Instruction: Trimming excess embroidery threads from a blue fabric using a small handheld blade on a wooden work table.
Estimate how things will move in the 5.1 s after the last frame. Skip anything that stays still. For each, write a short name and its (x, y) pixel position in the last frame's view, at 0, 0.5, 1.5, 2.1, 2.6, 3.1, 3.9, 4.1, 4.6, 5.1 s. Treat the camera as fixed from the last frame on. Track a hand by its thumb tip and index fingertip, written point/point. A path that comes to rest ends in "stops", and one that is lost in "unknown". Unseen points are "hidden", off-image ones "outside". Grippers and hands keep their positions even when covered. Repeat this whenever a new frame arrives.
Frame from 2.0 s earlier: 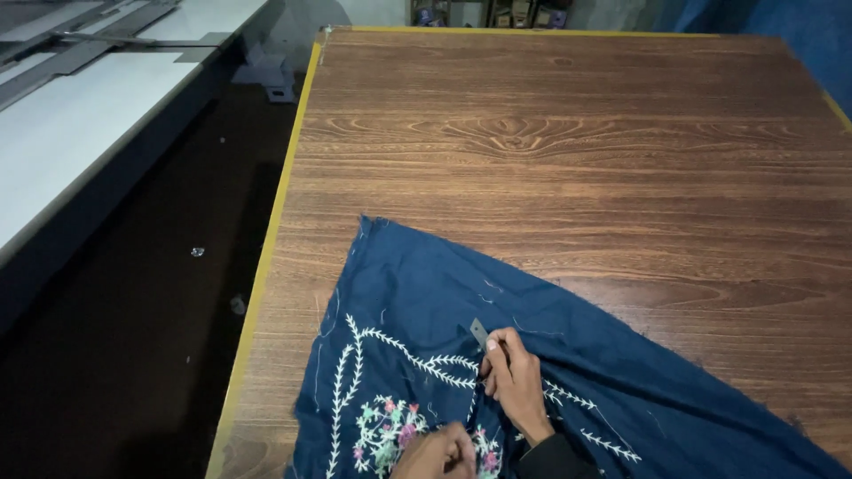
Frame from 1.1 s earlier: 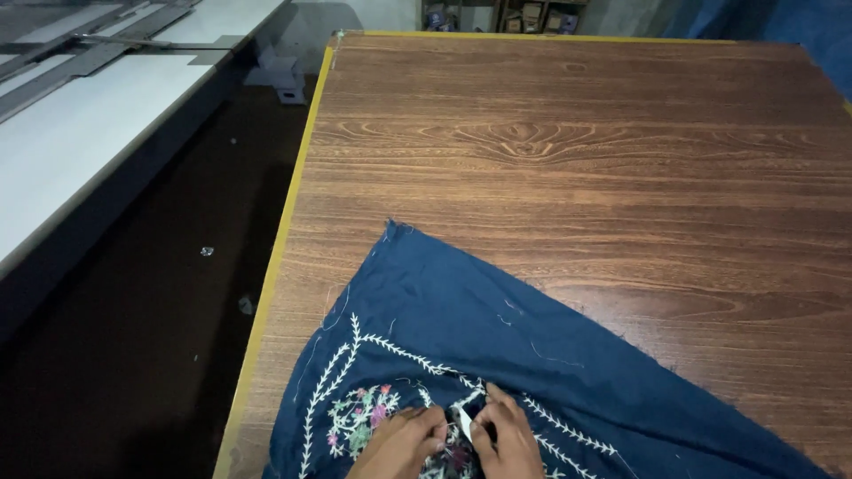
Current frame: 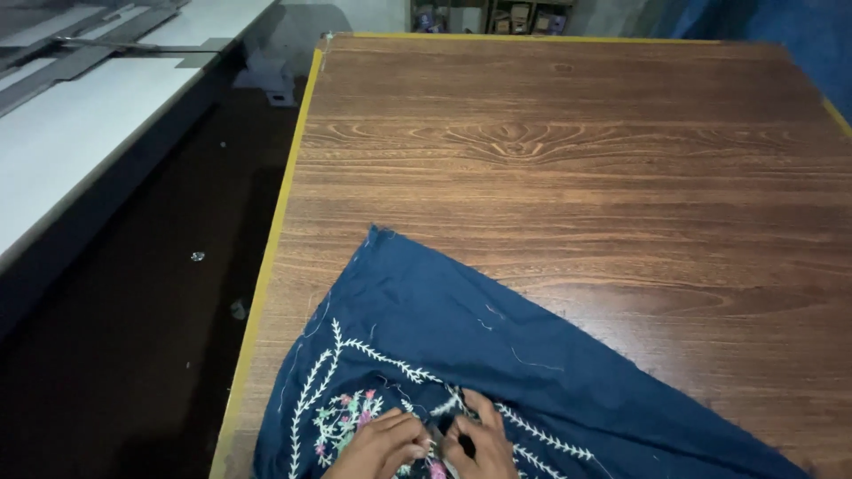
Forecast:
small metal blade: (443, 450) (441, 457) (436, 470) (414, 455) (407, 466) (421, 455) (430, 453) (495, 420) (484, 381) (489, 371)
white thread strand: hidden hidden hidden (388, 434) (400, 440) (386, 428) (292, 426) (211, 412) (231, 425) (231, 425)
left hand: (427, 438)/(415, 453) (425, 438)/(419, 456) (420, 443)/(426, 445) (387, 416)/(388, 427) (406, 423)/(404, 436) (386, 404)/(384, 421) (284, 408)/(292, 423) (211, 428)/(210, 394) (415, 462)/(426, 449) (409, 471)/(422, 448)

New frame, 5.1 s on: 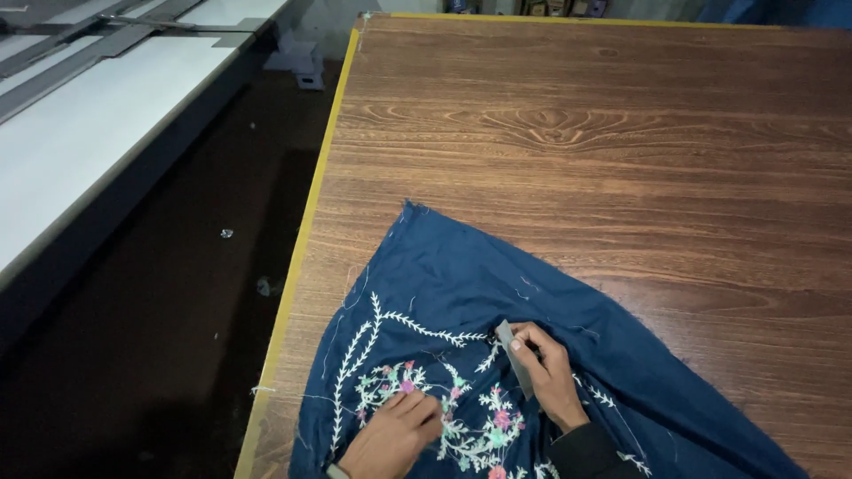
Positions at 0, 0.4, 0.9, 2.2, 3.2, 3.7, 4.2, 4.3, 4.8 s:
small metal blade: (514, 358) (513, 358) (512, 359) (451, 406) (432, 402) (425, 411) (427, 428) (423, 430) (415, 450)
left hand: (430, 450)/(444, 429) (394, 436)/(417, 412) (417, 419)/(422, 420) (419, 386)/(421, 396) (420, 388)/(413, 396) (410, 386)/(412, 397) (408, 399)/(410, 403) (403, 401)/(406, 406) (392, 397)/(388, 400)
right hand: (515, 340)/(517, 358) (513, 340)/(517, 358) (513, 341)/(514, 357) (451, 392)/(454, 412) (436, 393)/(435, 408) (427, 400)/(432, 416) (427, 412)/(431, 425) (424, 417)/(428, 429) (423, 439)/(424, 449)

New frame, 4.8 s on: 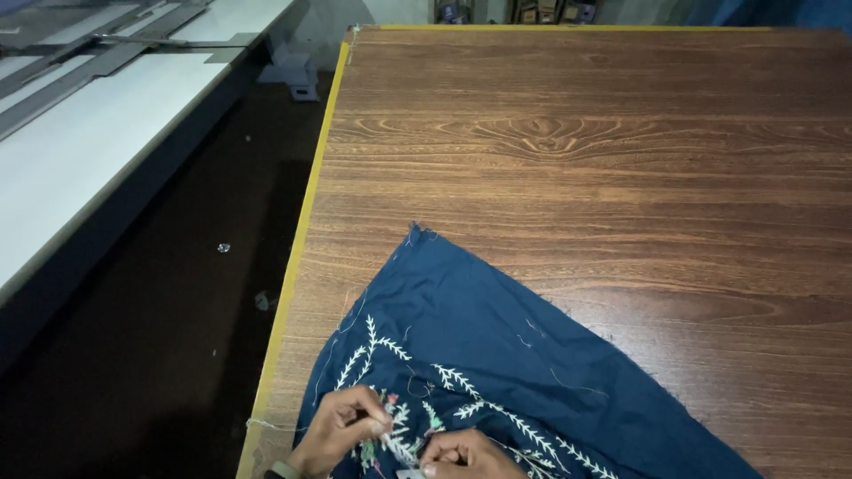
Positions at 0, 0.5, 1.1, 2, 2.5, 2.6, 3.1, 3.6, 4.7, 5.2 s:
blue embroidered fabric: (489, 389) (477, 390) (477, 390) (477, 390) (477, 390) (477, 390) (461, 388) (462, 389) (457, 397) (454, 395)
small metal blade: (414, 474) (419, 456) (383, 424) (370, 445) (404, 431) (411, 428) (373, 408) (370, 423) (357, 437) (399, 400)
tangled clump of thread trimmings: (389, 434) (370, 413) (366, 404) (364, 406) (353, 405) (352, 410) (366, 427) (351, 429) (330, 429) hidden
left hand: (389, 419)/(385, 422) (360, 394)/(363, 394) (359, 405)/(357, 398) (357, 391)/(336, 398) (341, 398)/(321, 404) (344, 401)/(329, 408) (356, 410)/(337, 430) (342, 416)/(327, 433) (322, 424)/(309, 434) (336, 432)/(338, 425)
right hand: (421, 461)/(423, 472) (423, 443)/(426, 458) (386, 410)/(387, 426) (372, 435)/(374, 440) unknown

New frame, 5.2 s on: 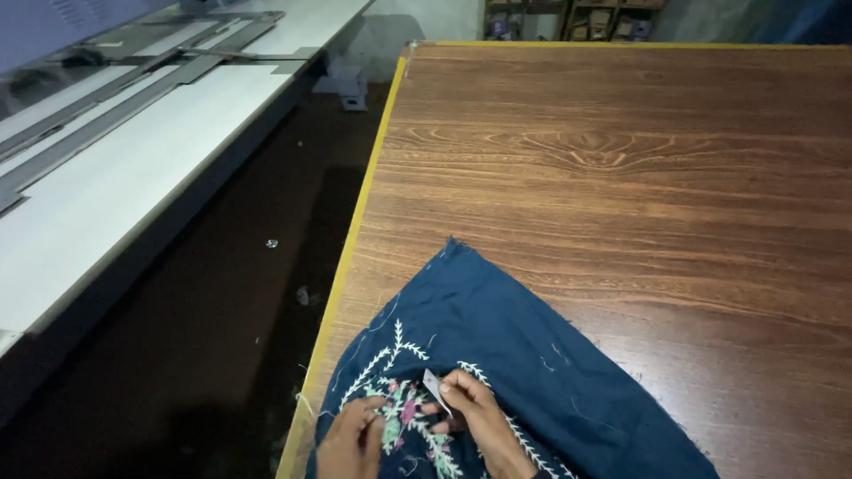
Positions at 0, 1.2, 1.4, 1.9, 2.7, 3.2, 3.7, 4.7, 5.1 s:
blue embroidered fabric: (493, 394) (491, 383) (491, 381) (490, 380) (488, 381) (491, 384) (487, 389) (510, 438) (519, 436)
small metal blade: (438, 394) (413, 395) (419, 415) (401, 396) (395, 416) (380, 428) (380, 440) outside outside
tangled clump of thread trimmings: hidden hidden hidden (387, 405) (368, 408) (354, 423) (314, 412) (324, 429) (327, 435)
left hand: (378, 419)/(379, 413) (383, 397)/(389, 402) (382, 398)/(381, 405) (384, 401)/(386, 408) (363, 406)/(370, 413) (341, 411)/(339, 410) (300, 399)/(299, 400) (325, 407)/(332, 410) (281, 430)/(280, 431)
right hand: (439, 382)/(443, 398) (417, 384)/(423, 399) (415, 398)/(425, 413) (405, 389)/(413, 402) (400, 404)/(407, 413) (381, 408)/(387, 422) (375, 420)/(378, 434) unknown

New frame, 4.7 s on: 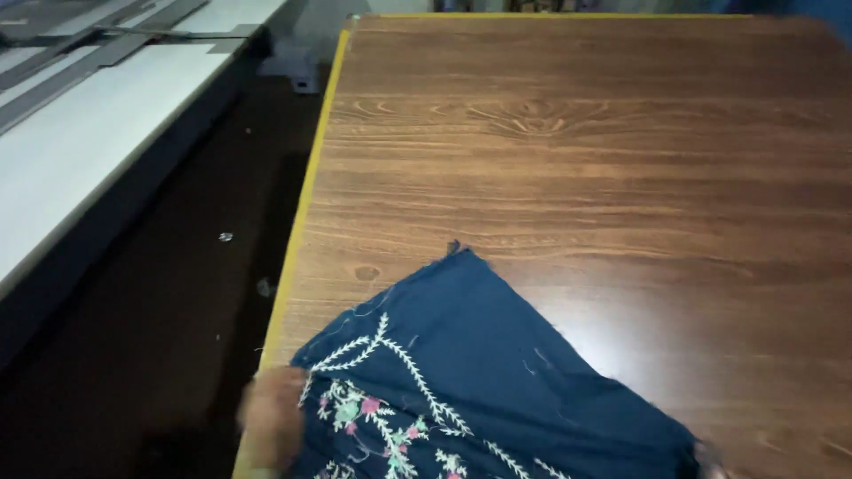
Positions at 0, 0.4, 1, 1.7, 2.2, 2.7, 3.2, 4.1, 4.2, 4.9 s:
blue embroidered fabric: (473, 392) (483, 396) (506, 418) (455, 472) outside outside outside outside outside outside
small metal blade: (597, 416) (689, 419) (718, 379) outside outside outside outside hidden hidden outside
tangled clump of thread trimmings: (290, 407) (295, 413) (101, 416) hidden hidden hidden hidden hidden hidden hidden
left hand: (291, 386)/(298, 389) (245, 413)/(245, 415) (236, 436)/(226, 431) (417, 472)/(398, 424) unknown

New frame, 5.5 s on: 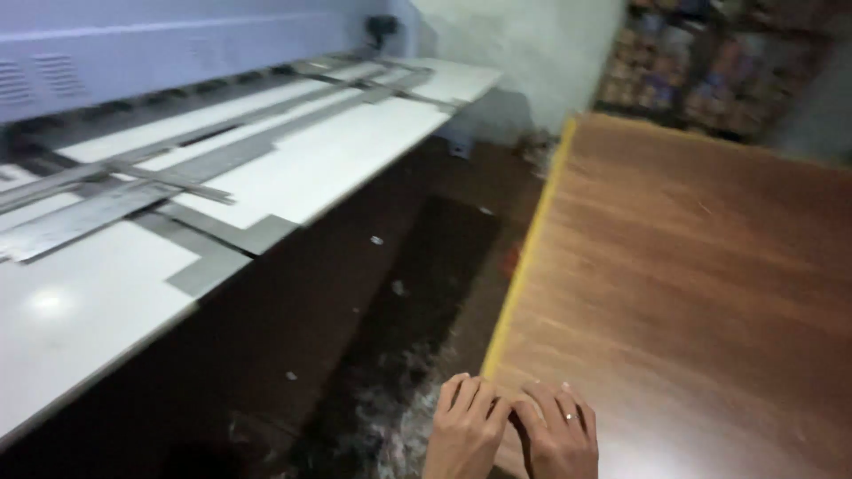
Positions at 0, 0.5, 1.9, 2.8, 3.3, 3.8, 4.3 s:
small metal blade: (434, 419) (280, 325) hidden hidden hidden hidden hidden
left hand: (499, 394)/(500, 408) (243, 327)/(248, 332) (145, 289)/(97, 264) (348, 191)/(329, 170) (408, 151)/(399, 130) (450, 134)/(448, 117) (495, 117)/(495, 99)
right hand: (513, 402)/(517, 404) (335, 332)/(306, 315) (168, 311)/(158, 261) (370, 178)/(384, 163) (428, 155)/(443, 142) (467, 143)/(484, 136) (512, 136)/(528, 129)

